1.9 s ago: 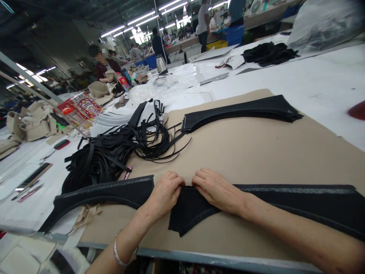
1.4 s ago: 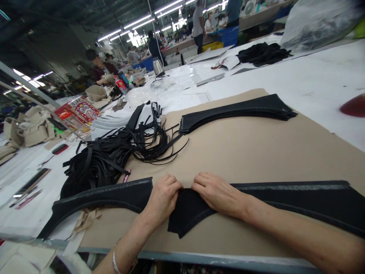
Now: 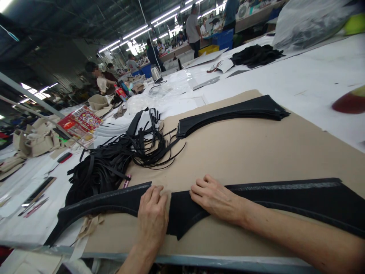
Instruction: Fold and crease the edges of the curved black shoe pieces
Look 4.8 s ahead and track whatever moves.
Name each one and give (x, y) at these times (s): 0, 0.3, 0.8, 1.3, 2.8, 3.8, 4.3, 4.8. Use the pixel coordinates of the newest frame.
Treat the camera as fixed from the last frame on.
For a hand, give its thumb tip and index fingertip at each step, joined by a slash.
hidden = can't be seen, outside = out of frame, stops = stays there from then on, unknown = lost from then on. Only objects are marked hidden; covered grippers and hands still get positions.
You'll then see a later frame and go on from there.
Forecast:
curved black shoe piece: (251, 193) (255, 192) (260, 191) (260, 189) (249, 193) (271, 191) (279, 189) (255, 193)
left hand: (165, 200)/(174, 193) (183, 204)/(193, 190) (185, 204)/(197, 191) (185, 204)/(199, 192) (212, 196)/(224, 191) (244, 195)/(263, 182) (256, 190)/(274, 181) (271, 192)/(287, 179)
right hand: (196, 198)/(198, 201) (196, 198)/(196, 198) (213, 192)/(216, 196) (219, 195)/(219, 196) (271, 189)/(263, 187) (293, 186)/(289, 186) (304, 187)/(298, 186) (319, 185)/(307, 182)

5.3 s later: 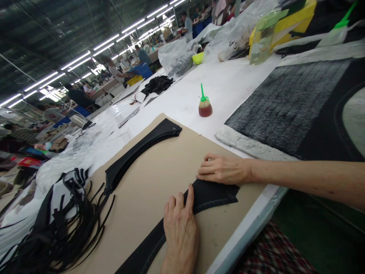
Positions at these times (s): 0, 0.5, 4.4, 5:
curved black shoe piece: (163, 227) (163, 228) (157, 134) (157, 134)
left hand: (182, 207)/(190, 186) (185, 206)/(193, 185) (223, 157)/(223, 159) (304, 170)/(321, 172)
right hand: (206, 179)/(200, 179) (212, 174)/(198, 175) (350, 135)/(347, 121) outside/(333, 134)

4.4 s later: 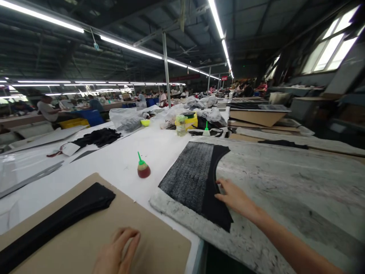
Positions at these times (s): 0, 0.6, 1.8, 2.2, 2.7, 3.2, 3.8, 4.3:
curved black shoe piece: (211, 181) (212, 181) (213, 180) (216, 156) (248, 139) (298, 114) (161, 251) outside
left hand: (146, 234)/(149, 236) (201, 233)/(209, 231) (244, 241)/(233, 219) (216, 213)/(213, 206) (210, 205)/(213, 201) (208, 208)/(210, 201) outside unknown
right hand: (218, 194)/(216, 184) (226, 200)/(213, 193) (215, 178)/(212, 181) (225, 149)/(228, 156) unknown

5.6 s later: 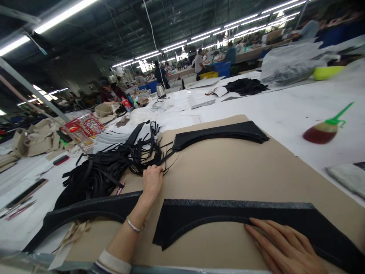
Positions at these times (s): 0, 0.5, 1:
thin black strip: (167, 166) (173, 170) (177, 165)
left hand: (162, 171)/(164, 173) (169, 171)/(170, 170) (174, 169)/(177, 169)
right hand: (270, 251)/(248, 230) (266, 248)/(248, 229) (259, 237)/(241, 216)

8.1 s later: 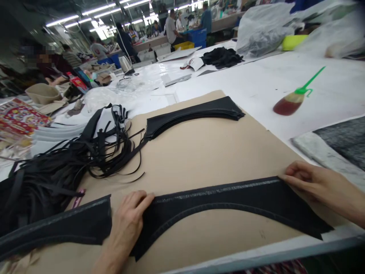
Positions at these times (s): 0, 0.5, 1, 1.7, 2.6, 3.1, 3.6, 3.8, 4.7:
curved black shoe piece: (216, 197) (206, 199) (210, 198) (211, 200) (210, 199) (211, 199) (208, 199) stops
thin black strip: (216, 189) (206, 190) (215, 188) (212, 192) (216, 191) (213, 192) (208, 192) stops
left hand: (139, 203)/(153, 195) (142, 210)/(155, 196) (147, 212)/(161, 196) (148, 214)/(160, 197) (147, 215)/(160, 197) (147, 215)/(160, 196) (143, 217)/(152, 201) (130, 214)/(142, 204) (134, 205)/(141, 196)
right hand: (282, 175)/(289, 178) (257, 178)/(241, 170) (200, 201)/(181, 197) (195, 211)/(174, 210) (194, 209)/(175, 211) (193, 202)/(169, 203) (175, 205)/(161, 202) (174, 204)/(161, 203) (158, 197)/(155, 199)

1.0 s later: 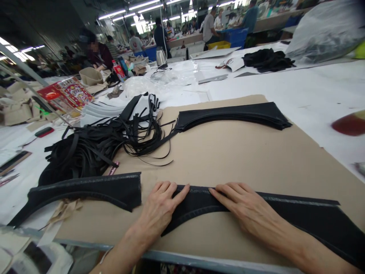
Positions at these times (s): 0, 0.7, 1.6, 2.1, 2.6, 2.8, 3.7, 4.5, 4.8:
thin black strip: (254, 193) (251, 196) (256, 196) (254, 196) (245, 194) (244, 194) (243, 193) (241, 192) (240, 191)
left hand: (175, 197)/(189, 186) (176, 199)/(189, 186) (175, 199)/(188, 187) (174, 199)/(188, 186) (171, 199)/(181, 188) (160, 194)/(171, 188) (163, 186)/(171, 181) (159, 190)/(170, 183) (162, 190)/(165, 187)
right hand: (231, 202)/(211, 192) (226, 210)/(204, 202) (225, 207)/(206, 203) (227, 201)/(201, 194) (204, 199)/(190, 192) (203, 197)/(190, 192) (187, 186)/(183, 187) stops

